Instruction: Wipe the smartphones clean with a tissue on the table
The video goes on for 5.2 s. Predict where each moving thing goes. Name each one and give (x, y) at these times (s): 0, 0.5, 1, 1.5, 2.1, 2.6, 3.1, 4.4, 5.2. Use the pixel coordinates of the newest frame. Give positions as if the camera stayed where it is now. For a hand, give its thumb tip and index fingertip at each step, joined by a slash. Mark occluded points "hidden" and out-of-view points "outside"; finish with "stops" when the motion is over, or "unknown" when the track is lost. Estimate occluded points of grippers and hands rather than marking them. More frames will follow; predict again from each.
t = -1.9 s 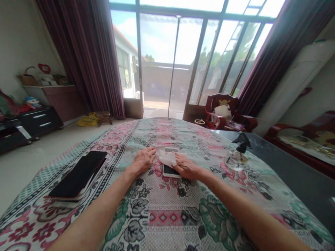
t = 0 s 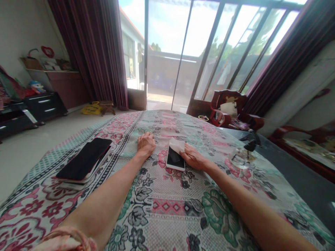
white tissue: (176, 146) (180, 156) (181, 160) (181, 164) (175, 169) (179, 169) (176, 168) (169, 160) (169, 147)
left hand: (153, 139)/(154, 138) (155, 140)/(159, 136) (164, 146)/(169, 141) (164, 146)/(169, 141) (164, 146)/(169, 142) (165, 147)/(169, 142) (164, 147)/(169, 141) (163, 143)/(169, 143) (158, 140)/(165, 139)
right hand: (179, 151)/(173, 148) (184, 164)/(176, 159) (185, 167)/(176, 163) (187, 171)/(175, 166) (184, 176)/(172, 169) (186, 176)/(176, 173) (184, 173)/(174, 173) (174, 164)/(168, 165) (172, 151)/(166, 151)

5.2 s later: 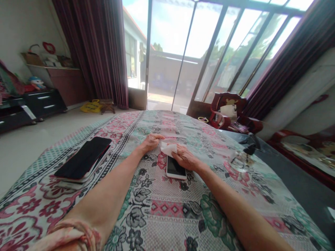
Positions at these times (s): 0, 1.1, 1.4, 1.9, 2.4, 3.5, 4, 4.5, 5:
white tissue: (169, 148) (169, 171) (171, 170) (169, 170) (170, 170) (178, 147) (182, 169) (178, 162) (180, 149)
left hand: (157, 140)/(165, 140) (160, 149)/(167, 146) stops
right hand: (171, 152)/(166, 152) (174, 178)/(168, 168) (174, 177)/(168, 167) (176, 177)/(169, 167) (177, 178)/(169, 167) (181, 151)/(178, 150) (187, 178)/(180, 168) (182, 167)/(176, 164) (180, 150)/(175, 149)

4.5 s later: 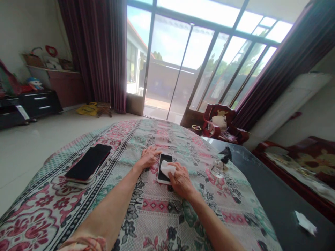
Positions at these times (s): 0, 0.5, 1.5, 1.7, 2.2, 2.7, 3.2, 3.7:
white tissue: (167, 168) (170, 157) (168, 155) (167, 157) (164, 160) (162, 169) (160, 175) (158, 175)
right hand: (170, 172)/(166, 169) (170, 157)/(166, 157) (167, 159)/(163, 157) (166, 160)/(162, 158) (164, 162)/(160, 158) (161, 172)/(156, 167) (158, 179)/(156, 170) (159, 180)/(156, 171)

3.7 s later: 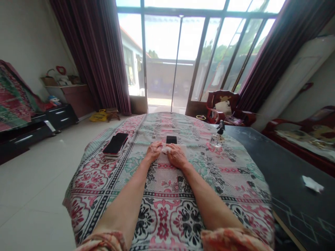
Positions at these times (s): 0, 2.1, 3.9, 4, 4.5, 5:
white tissue: (167, 149) hidden (185, 139) (186, 133) (177, 132) (174, 140)
left hand: (159, 148)/(164, 145) (160, 137)/(163, 133) (162, 147)/(163, 131) (157, 148)/(158, 135) (164, 150)/(163, 140) (161, 150)/(161, 141)

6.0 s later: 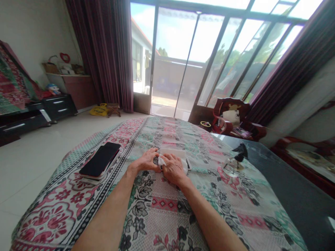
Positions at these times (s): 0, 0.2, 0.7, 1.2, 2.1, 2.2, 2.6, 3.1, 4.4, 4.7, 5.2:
white tissue: (172, 157) (173, 157) (181, 158) (191, 160) (192, 161) (192, 162) (193, 162) (199, 172) (197, 167) (198, 167) (201, 177)
right hand: (163, 165)/(159, 157) (163, 166)/(160, 158) (170, 165)/(168, 158) (181, 165)/(178, 156) (179, 164)/(177, 158) (180, 164)/(178, 159) (182, 165)/(180, 158) (187, 178)/(185, 166) (187, 170)/(185, 160) (188, 171)/(185, 160) (192, 184)/(187, 171)

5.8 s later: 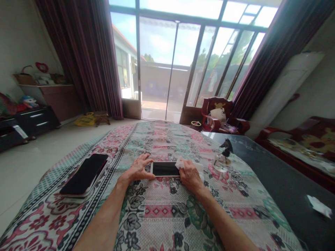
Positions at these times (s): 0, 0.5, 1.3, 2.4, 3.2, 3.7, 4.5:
white tissue: (184, 165) (182, 163) (183, 166) (189, 171) (187, 169) (180, 166) (186, 165)
right hand: (182, 167)/(177, 166) (183, 163)/(180, 166) (184, 167)/(180, 170) (183, 178)/(175, 173) (183, 180)/(173, 174) (174, 177)/(166, 172) (179, 167)/(174, 167)

